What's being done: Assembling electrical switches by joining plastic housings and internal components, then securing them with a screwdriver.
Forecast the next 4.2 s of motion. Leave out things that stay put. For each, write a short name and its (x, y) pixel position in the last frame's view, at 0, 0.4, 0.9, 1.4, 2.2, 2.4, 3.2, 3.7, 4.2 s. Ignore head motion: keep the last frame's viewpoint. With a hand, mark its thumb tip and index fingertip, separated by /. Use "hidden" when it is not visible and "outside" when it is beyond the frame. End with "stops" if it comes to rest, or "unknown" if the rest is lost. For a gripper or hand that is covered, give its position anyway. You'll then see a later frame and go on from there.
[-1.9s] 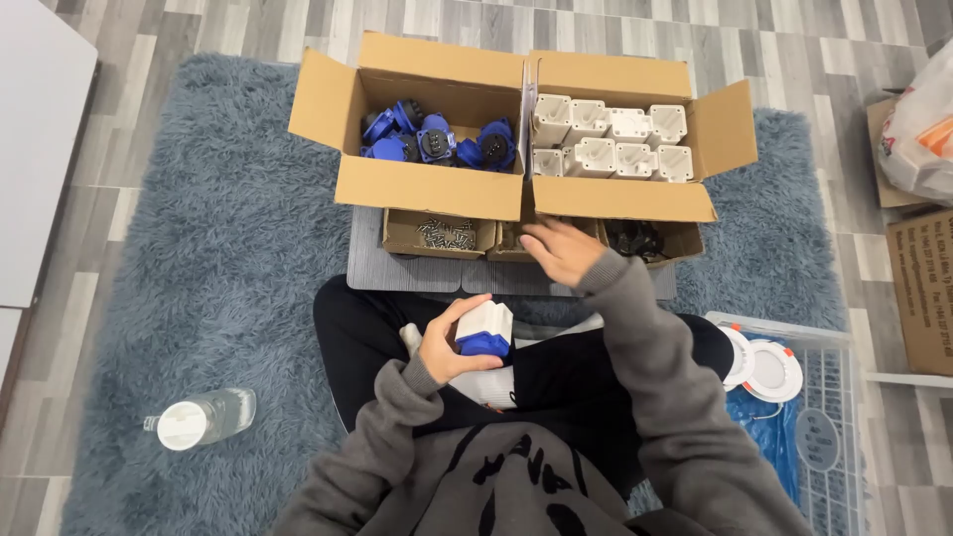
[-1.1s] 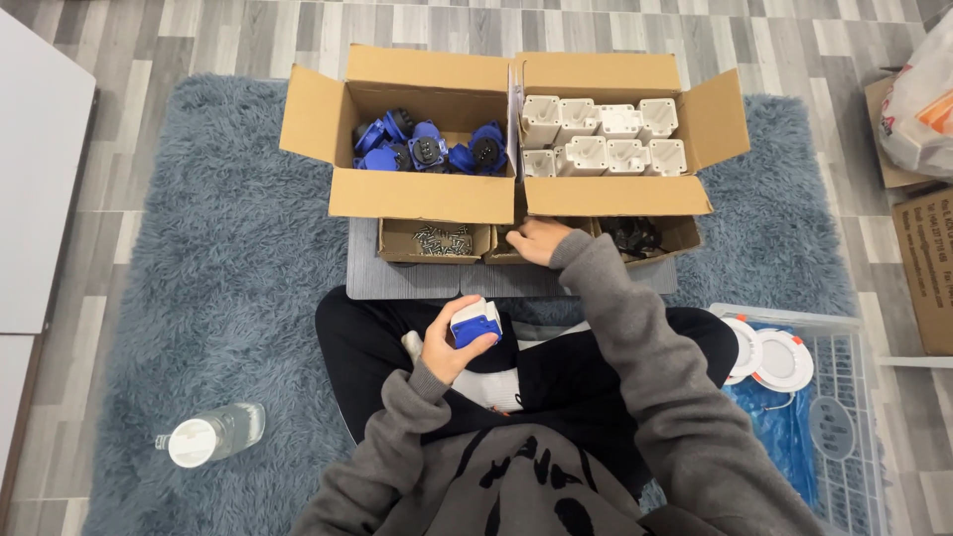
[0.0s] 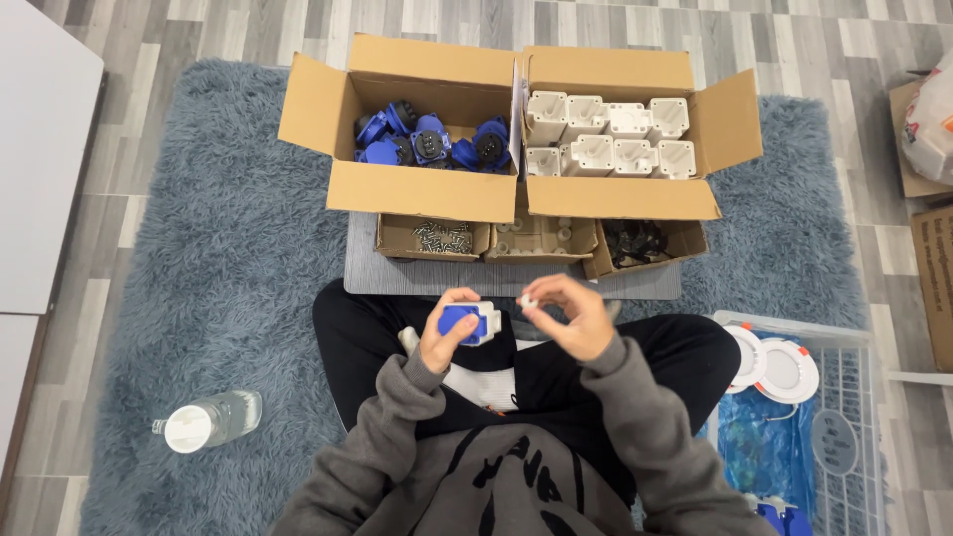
blue and white socket assembly: (468, 323) (472, 325) (472, 324) (475, 326) (501, 327) (510, 333) (492, 299) (519, 286) (519, 281)
small white plastic cap: (526, 301) (514, 325) (508, 322) (506, 324) hidden hidden hidden hidden hidden
left hand: (473, 316)/(476, 299) (479, 316)/(482, 299) (483, 317)/(485, 301) (486, 319)/(486, 300) (524, 343)/(500, 302) (535, 352)/(514, 310) (524, 332)/(497, 277) (535, 309)/(517, 263) (531, 306)/(507, 259)
right hand: (524, 311)/(529, 297) (509, 333)/(508, 316) (509, 332)/(508, 318) (510, 333)/(507, 322) (521, 319)/(517, 308) (530, 311)/(519, 313) (497, 356)/(498, 351) (471, 404)/(469, 399) (479, 396)/(480, 394)

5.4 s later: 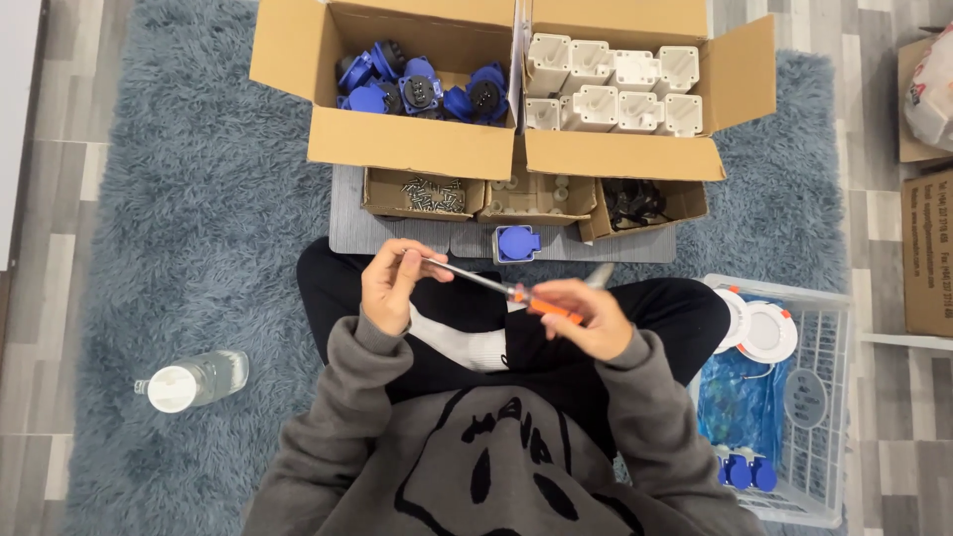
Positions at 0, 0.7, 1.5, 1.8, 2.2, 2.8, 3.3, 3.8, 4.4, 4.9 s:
orange-handled screwdriver: (515, 295) (520, 182) (513, 195) (536, 206) (550, 207) (567, 207) (569, 208) (581, 212) (601, 177) (565, 182)
small metal screw: hidden hidden hidden hidden hidden (439, 186) (442, 191) (461, 216) (524, 210) (520, 217)
left hand: (411, 251)/(430, 256) (427, 267)/(435, 259) (418, 241)/(419, 229) (434, 197)/(424, 172) (443, 188)/(448, 178) (439, 189)/(435, 181) (437, 193)/(432, 184) (459, 219)/(455, 210) (508, 260)/(499, 223) (510, 256)/(507, 229)
right hand: (547, 319)/(539, 284) (550, 191)/(574, 177) (541, 201)/(561, 190) (585, 211)/(603, 200) (601, 213)/(620, 206) (634, 210)/(645, 201) (633, 214)/(647, 200) (615, 215)/(669, 172) (624, 170)/(681, 117) (573, 182)/(602, 120)

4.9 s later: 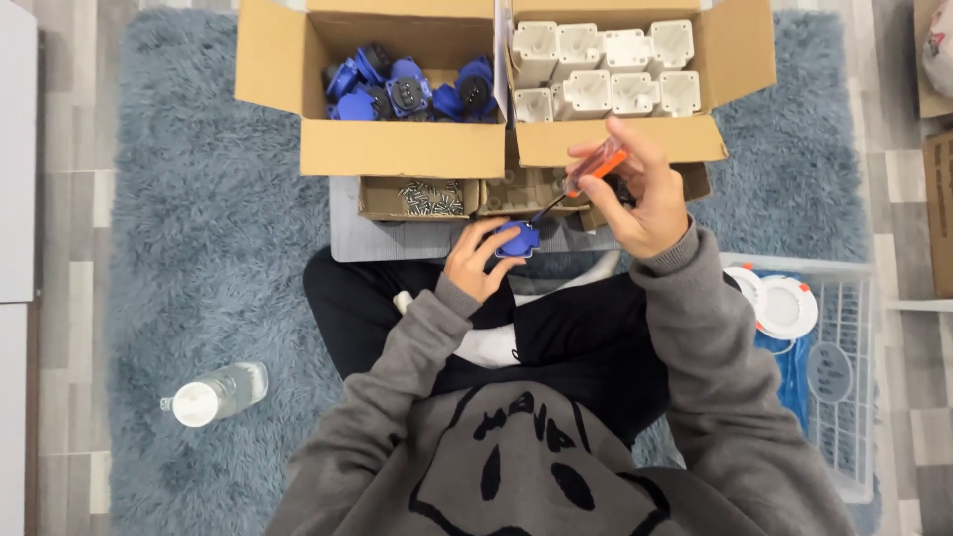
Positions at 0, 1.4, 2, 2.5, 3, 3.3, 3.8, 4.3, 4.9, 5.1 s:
orange-handled screwdriver: (575, 185) (560, 191) (558, 193) (558, 191) (558, 196) (560, 200) (559, 195) (553, 200) stops
right hand: (584, 183)/(610, 118) (536, 178)/(553, 125) (546, 197)/(546, 141) (560, 192)/(544, 137) (533, 181)/(549, 134) (564, 201)/(544, 138) (532, 181)/(549, 136) (561, 200)/(541, 154) (530, 190)/(544, 137) (569, 204)/(536, 144)

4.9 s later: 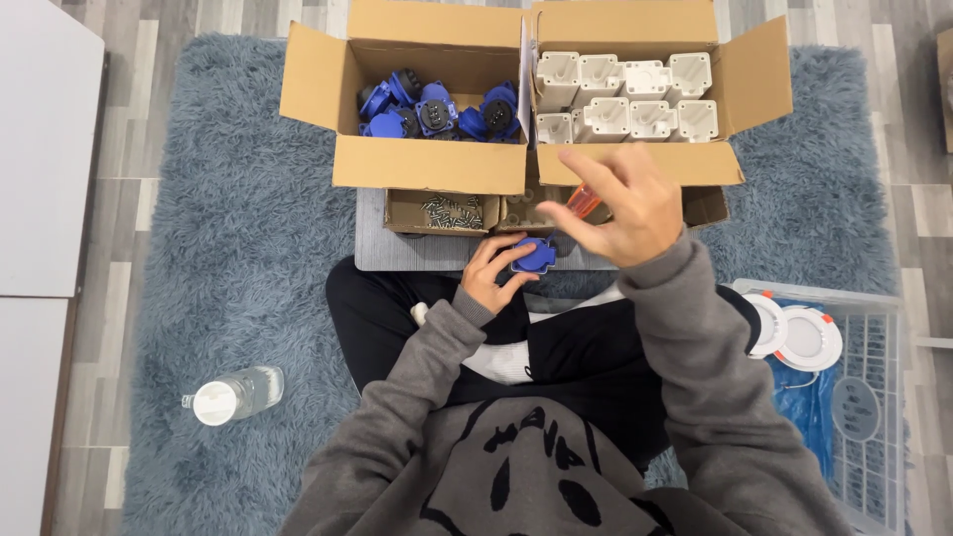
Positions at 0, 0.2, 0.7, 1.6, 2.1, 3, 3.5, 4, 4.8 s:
orange-handled screwdriver: (572, 213) (570, 215) (569, 209) (554, 214) (571, 220) (515, 217) (523, 216) (569, 220) (578, 225)
left hand: (539, 274)/(536, 245) (539, 274)/(536, 245) (539, 274)/(536, 245) (538, 275)/(535, 245) (539, 274)/(536, 247) (540, 272)/(540, 249) (490, 237)/(486, 218) (459, 212)/(453, 199) (461, 215)/(463, 212)
right hand: (547, 201)/(560, 151) (583, 215)/(552, 157) (548, 198)/(554, 164) (542, 219)/(533, 171) (559, 221)/(576, 174) (522, 225)/(543, 211) (532, 224)/(555, 208) (606, 225)/(641, 210) (618, 228)/(653, 215)

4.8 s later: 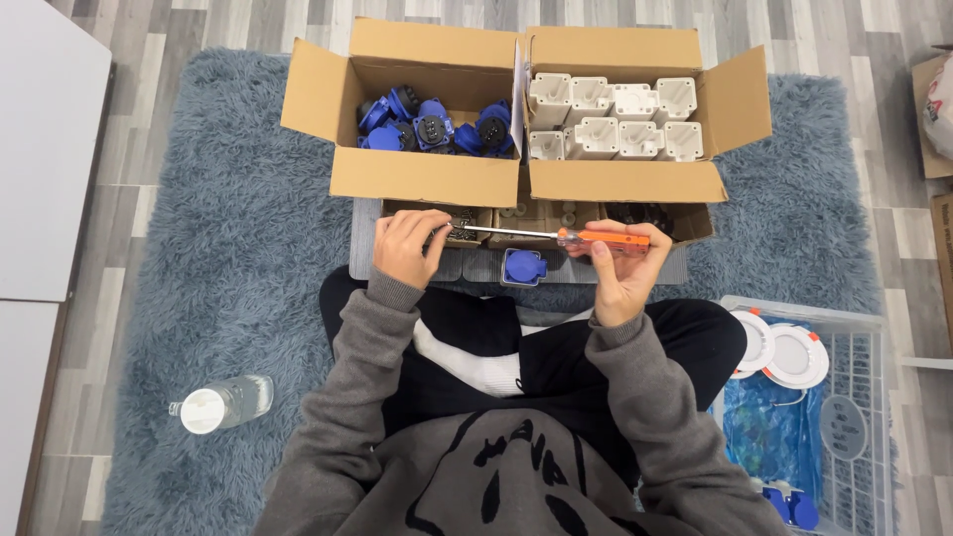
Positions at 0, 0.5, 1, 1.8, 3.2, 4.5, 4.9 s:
orange-handled screwdriver: (561, 235) (564, 240) (574, 242) (599, 246) (576, 252) (553, 253) (561, 250)
small metal screw: (451, 225) (455, 231) (462, 241) (480, 266) (523, 272) (520, 273) hidden
left hand: (450, 224)/(452, 222) (452, 229)/(451, 228) (462, 241)/(455, 244) (491, 270)/(472, 270) (534, 282)/(528, 262) stops
right hand: (599, 239)/(632, 227) (602, 243)/(635, 230) (616, 247)/(650, 233) (645, 245)/(690, 210) (599, 257)/(629, 205) (573, 253)/(564, 199) (540, 237)/(565, 191)

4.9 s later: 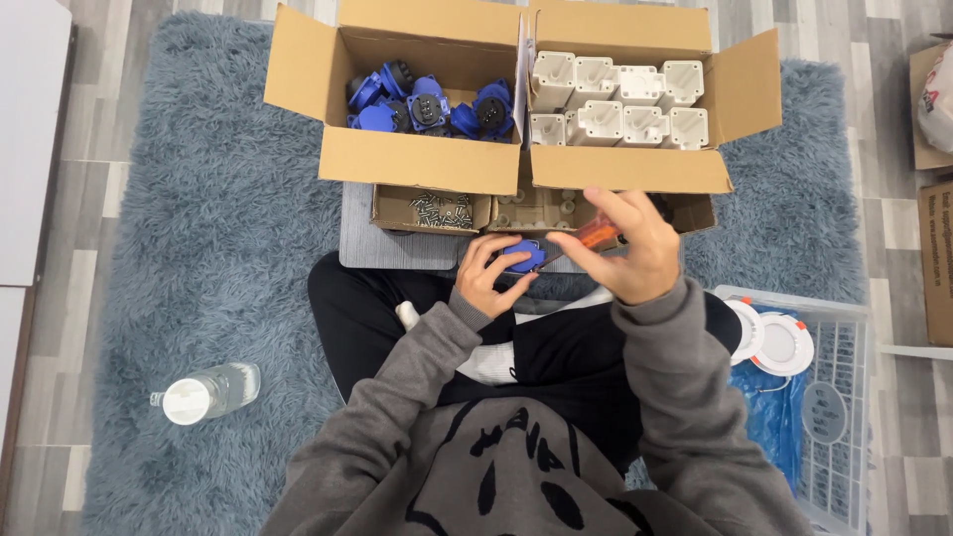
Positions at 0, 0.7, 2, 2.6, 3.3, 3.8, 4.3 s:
orange-handled screwdriver: (575, 246) (567, 243) (569, 243) (579, 248) (567, 255) (566, 254) (563, 264)
right hand: (552, 231)/(583, 185) (564, 243)/(576, 197) (561, 244)/(566, 190) (547, 226)/(579, 194) (564, 254)/(569, 210) (565, 259)/(555, 211) (570, 269)/(566, 228)

